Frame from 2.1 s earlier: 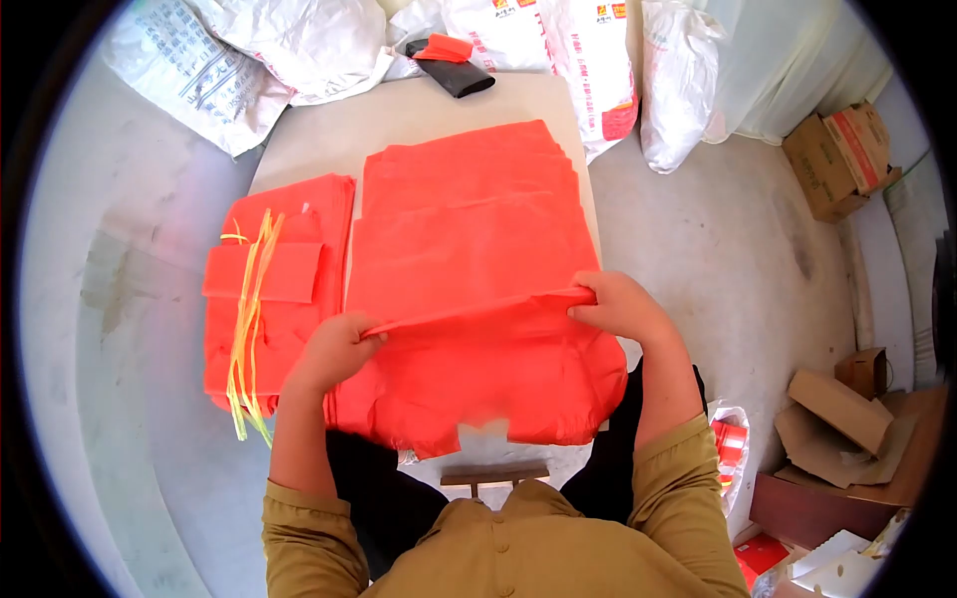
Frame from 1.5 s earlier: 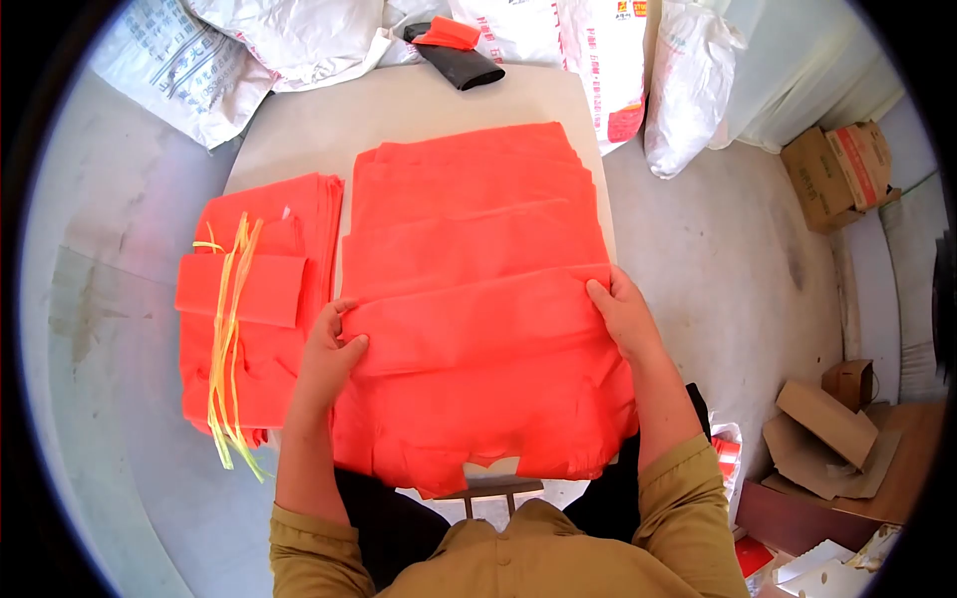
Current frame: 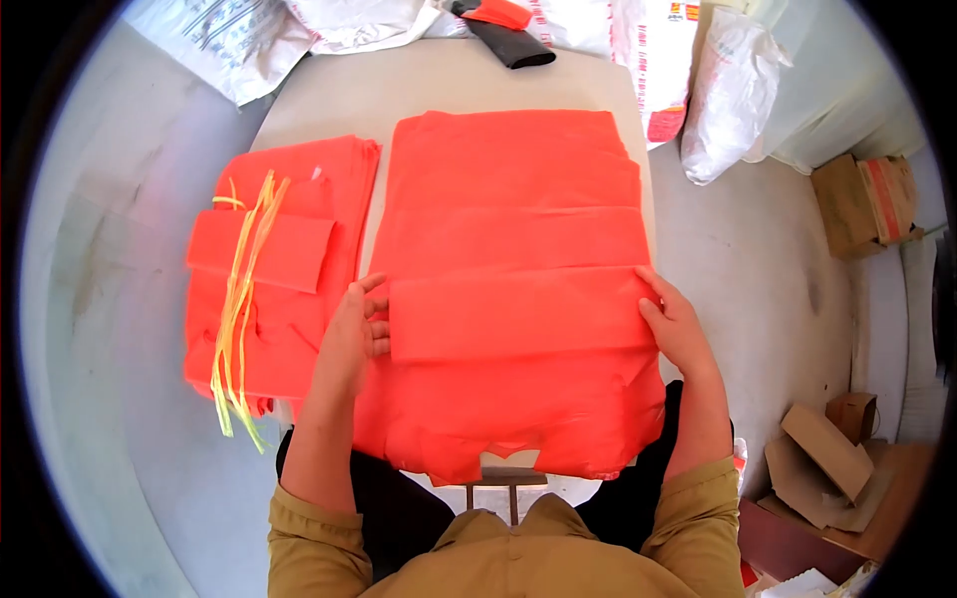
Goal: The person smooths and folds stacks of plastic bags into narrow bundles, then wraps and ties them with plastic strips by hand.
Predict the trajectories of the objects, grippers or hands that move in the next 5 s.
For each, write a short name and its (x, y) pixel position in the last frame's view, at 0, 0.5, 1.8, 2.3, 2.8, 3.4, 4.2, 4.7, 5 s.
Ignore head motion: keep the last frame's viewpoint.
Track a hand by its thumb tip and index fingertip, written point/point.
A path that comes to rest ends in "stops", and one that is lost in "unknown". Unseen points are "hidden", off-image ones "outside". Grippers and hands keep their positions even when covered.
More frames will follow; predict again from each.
left hand: (358, 281)/(387, 277) (406, 320)/(401, 286) (439, 365)/(450, 307) (452, 354)/(456, 301) (449, 364)/(455, 301) (420, 348)/(445, 308) (452, 322)/(449, 266) (456, 342)/(477, 306) (459, 335)/(475, 302)
right hand: (645, 299)/(640, 269) (647, 299)/(644, 276) (583, 355)/(578, 297) (605, 307)/(609, 272) (595, 353)/(581, 302) (618, 336)/(596, 300) (584, 328)/(571, 297) (575, 326)/(552, 301) (569, 328)/(550, 299)

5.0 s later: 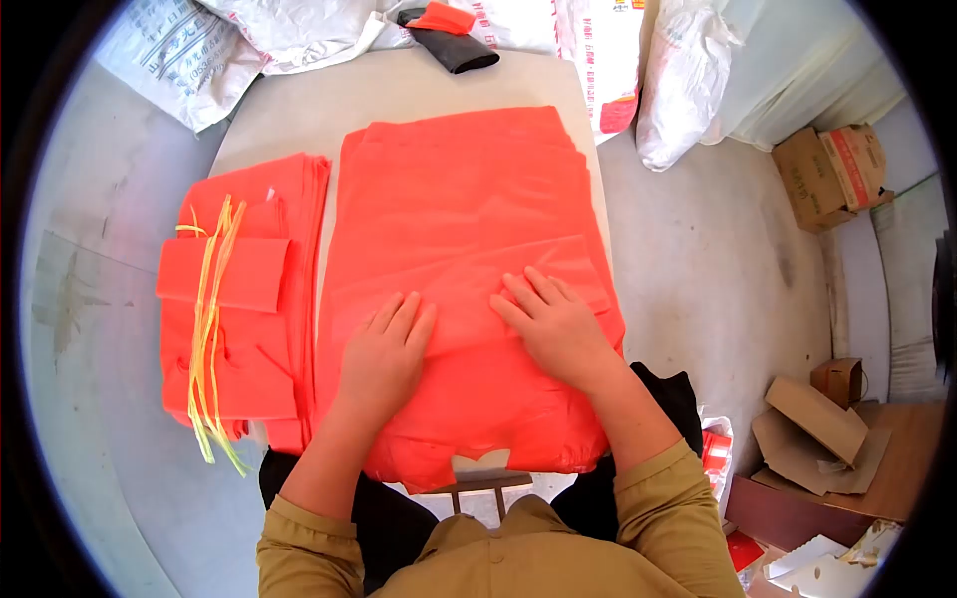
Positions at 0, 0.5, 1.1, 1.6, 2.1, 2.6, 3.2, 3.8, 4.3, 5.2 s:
folded bundle of red plastic bags: (468, 299) (471, 298) (511, 327) (506, 328) (505, 330) (509, 335) (509, 357) (512, 373) (514, 378) (514, 381)
left hand: (415, 341)/(427, 307) (400, 333)/(413, 300) (486, 395)/(468, 336) (485, 403)/(459, 323) (488, 405)/(491, 338) (491, 407)/(503, 362) (436, 425)/(472, 406) (435, 438)/(469, 420) (436, 440)/(468, 425) (436, 446)/(468, 432)
right hand: (524, 323)/(501, 297) (577, 296)/(566, 265) (573, 260)/(551, 248) (534, 297)/(548, 248) (533, 311)/(530, 287) (497, 332)/(486, 295) (572, 271)/(572, 240) (566, 271)/(568, 253) (564, 269)/(561, 265) (571, 329)/(559, 315)

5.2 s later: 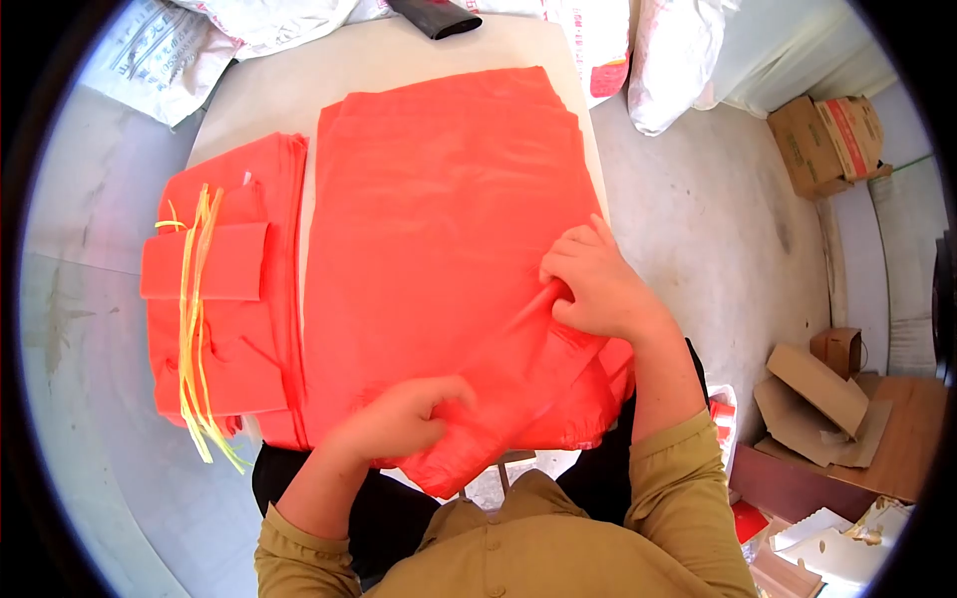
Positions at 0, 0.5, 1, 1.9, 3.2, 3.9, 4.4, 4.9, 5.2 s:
folded bundle of red plastic bags: (511, 356) (467, 285) (469, 284) (459, 284) (461, 288) (461, 287) (458, 289) (472, 298) (478, 304)
yellow plastic tying strip: hidden hidden hidden (182, 324) (398, 194) (521, 294) (519, 262) (535, 270) (539, 255)
left hand: (433, 430)/(466, 413) (430, 361)/(438, 318) (440, 354)/(439, 307) (218, 341)/(196, 327) (437, 304)/(416, 261) (431, 315)/(418, 265) (385, 272)/(379, 242) (430, 321)/(396, 259) (426, 326)/(410, 275)
right hand: (570, 298)/(556, 283) (529, 274)/(536, 232) (502, 282)/(529, 232) (482, 315)/(499, 235) (509, 286)/(484, 283) (529, 294)/(526, 270) (549, 257)/(542, 254) (553, 266)/(534, 264) (552, 259)/(543, 260)

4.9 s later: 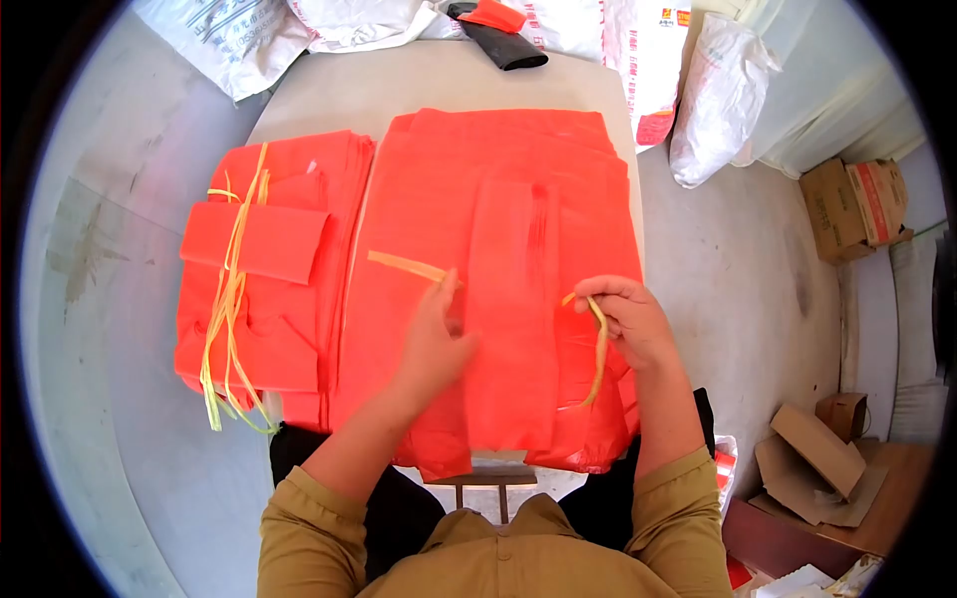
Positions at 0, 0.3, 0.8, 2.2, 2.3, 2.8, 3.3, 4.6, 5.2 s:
yellow plastic tying strip: (577, 299) (581, 287) (531, 275) (505, 307) (513, 304) (513, 328) (514, 328) (502, 318) (501, 321)
left hand: (474, 332)/(450, 270) (468, 336)/(461, 287) (463, 343)/(464, 328) (495, 323)/(490, 327) (496, 325)/(492, 325) (500, 329)/(497, 327) (497, 326)/(494, 328) (465, 317)/(448, 328) (490, 337)/(475, 341)
right hand: (593, 298)/(578, 294) (593, 291)/(584, 291) (562, 295)/(558, 288) (519, 326)/(509, 315) (521, 325)/(507, 316) (526, 335)/(522, 333) (526, 331)/(521, 326) (518, 325)/(531, 333) (512, 331)/(512, 327)

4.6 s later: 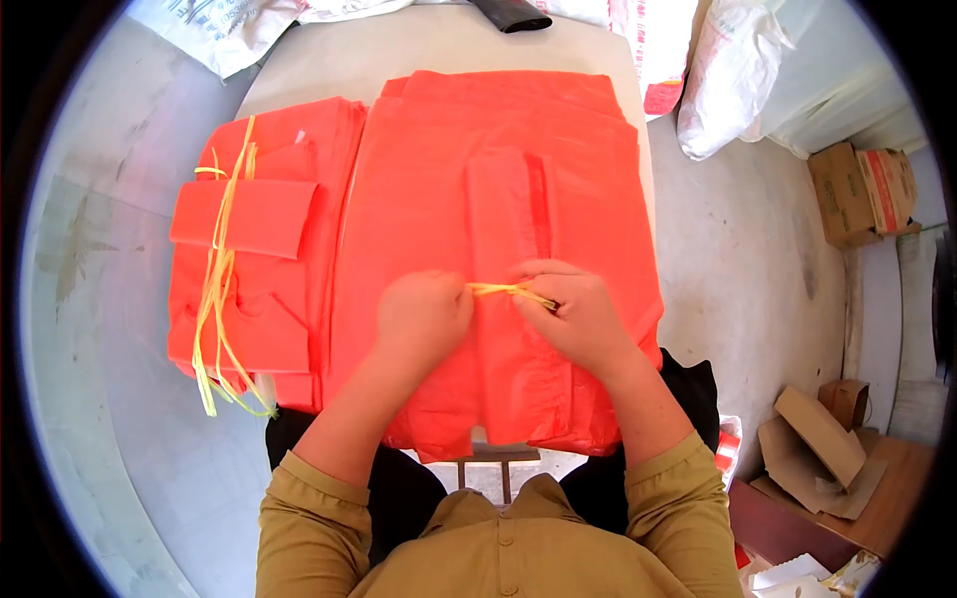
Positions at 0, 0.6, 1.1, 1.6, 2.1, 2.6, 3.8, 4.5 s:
folded bundle of red plastic bags: (517, 296) (518, 296) (517, 298) (516, 298) (518, 300) (518, 301) (520, 301) (494, 314)
left hand: (464, 290)/(446, 302) (490, 312)/(474, 316) (498, 313)/(511, 285) (496, 298)/(495, 291) (504, 303)/(493, 302) (496, 296)/(493, 303) (488, 341)/(481, 298) (470, 312)/(494, 306)
right hand: (521, 298)/(536, 307) (514, 304)/(515, 300) (512, 303)/(503, 290) (512, 302)/(513, 292) (520, 298)/(508, 277) (515, 303)/(511, 276) (558, 304)/(572, 245) (523, 321)/(542, 258)

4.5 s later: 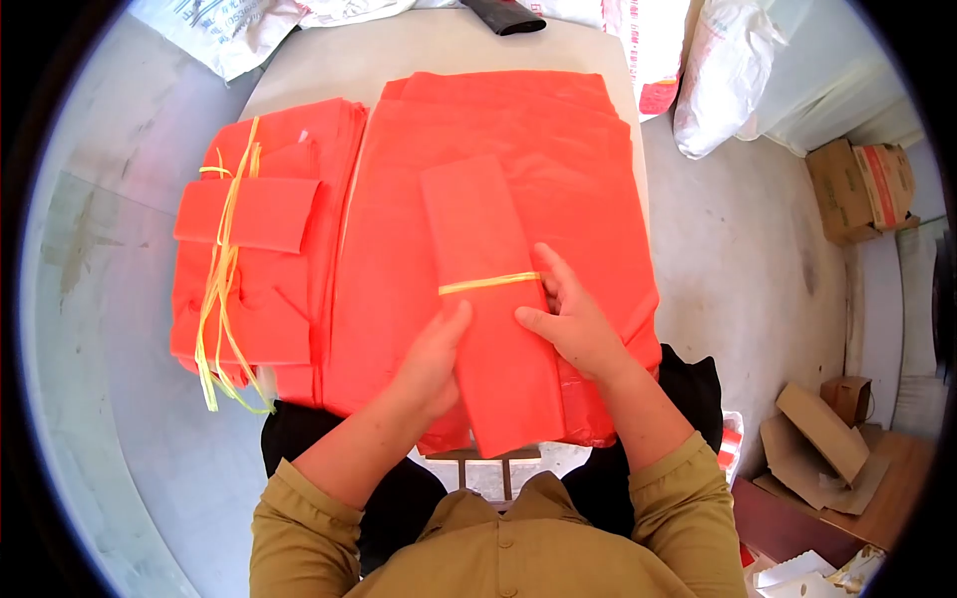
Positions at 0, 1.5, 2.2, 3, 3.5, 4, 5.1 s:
folded bundle of red plastic bags: (490, 303) (517, 293) (810, 450) (690, 476) (695, 476) (709, 491) hidden
yellow plastic tying strip: (489, 281) (517, 266) (820, 447) (694, 480) (697, 482) (710, 490) hidden
left hand: (467, 301)/(491, 296) (492, 316)/(479, 281) (473, 311)/(485, 262) (469, 304)/(482, 260) (473, 311)/(490, 264) (441, 303)/(443, 254) (424, 286)/(429, 233)
right hand: (519, 309)/(538, 249) (531, 324)/(537, 277) (804, 489)/(825, 439) (686, 505)/(712, 496) (685, 500)/(710, 498) (756, 364)/(781, 340) (536, 286)/(530, 238)

